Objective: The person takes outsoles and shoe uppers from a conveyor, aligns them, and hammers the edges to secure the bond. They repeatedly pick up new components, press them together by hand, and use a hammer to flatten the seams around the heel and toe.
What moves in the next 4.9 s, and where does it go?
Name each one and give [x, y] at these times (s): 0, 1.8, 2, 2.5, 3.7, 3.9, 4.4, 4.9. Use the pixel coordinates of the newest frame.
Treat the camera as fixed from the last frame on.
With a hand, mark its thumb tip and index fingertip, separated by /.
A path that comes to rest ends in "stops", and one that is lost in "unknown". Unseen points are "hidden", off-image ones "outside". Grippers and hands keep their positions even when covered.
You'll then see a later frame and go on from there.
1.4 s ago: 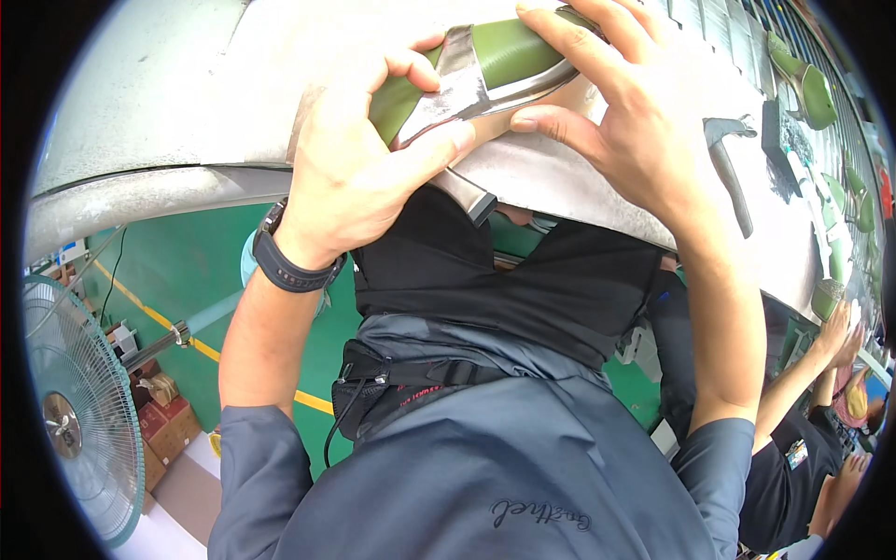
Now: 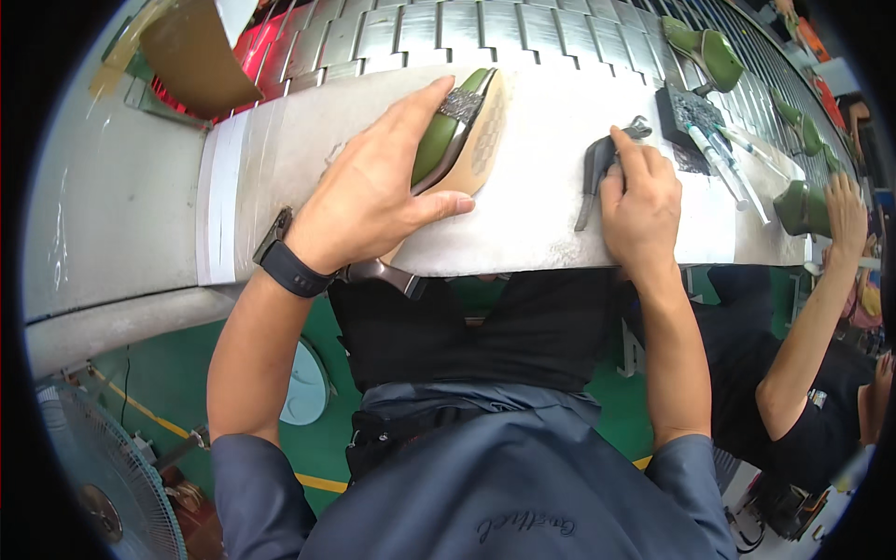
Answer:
high-heeled shoe on green last: [434, 157] [429, 157] [436, 156] [436, 164] [420, 177] [419, 179] [409, 185] [397, 211]
dark metal shoemaker's hammer: [602, 157] [562, 139] [560, 136] [557, 113] [498, 98] [489, 103] [445, 259] [448, 243]
left hand: [456, 192]/[448, 82] [448, 220]/[474, 93] [446, 218]/[464, 88] [447, 230]/[460, 97] [449, 207]/[452, 82] [447, 207]/[447, 82] [443, 204]/[437, 80] [402, 173]/[399, 139]
right hand: [617, 169]/[618, 133] [522, 166]/[516, 120] [518, 167]/[514, 122] [529, 143]/[522, 106] [505, 142]/[497, 109] [499, 146]/[486, 110] [443, 232]/[435, 197] [452, 233]/[441, 190]

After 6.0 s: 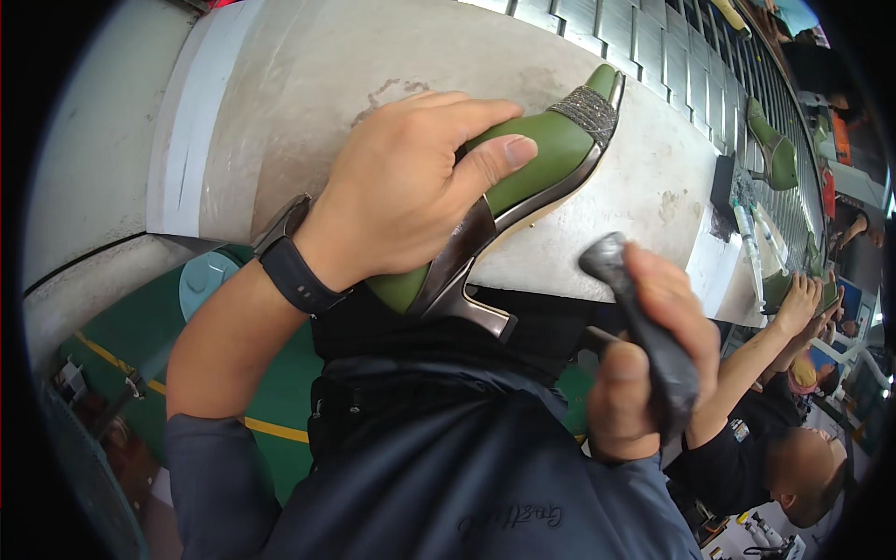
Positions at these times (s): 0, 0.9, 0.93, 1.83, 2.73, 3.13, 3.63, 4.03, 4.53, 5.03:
high-heeled shoe on green last: [483, 203] [530, 172] [530, 172] [698, 191] [418, 139] [415, 144] [415, 141] [415, 147] [415, 150] [440, 145]
dark metal shoemaker's hammer: [651, 343] [706, 173] [706, 170] [838, 403] [571, 314] [591, 279] [624, 216] [615, 283] [548, 425] [631, 277]
left hand: [513, 142]/[509, 110] [547, 190]/[547, 83] [546, 189]/[547, 82] [701, 236]/[801, 78] [474, 260]/[457, 184] [479, 277]/[444, 196] [481, 280]/[454, 201] [477, 270]/[469, 200] [476, 264]/[466, 199] [509, 283]/[502, 208]
right hand: [581, 310]/[634, 262] [658, 137]/[646, 124] [658, 134]/[646, 121] [832, 456]/[842, 309] [535, 306]/[525, 273] [561, 263]/[542, 232] [577, 211]/[557, 172] [545, 287]/[553, 236] [483, 403]/[478, 368] [581, 298]/[589, 240]

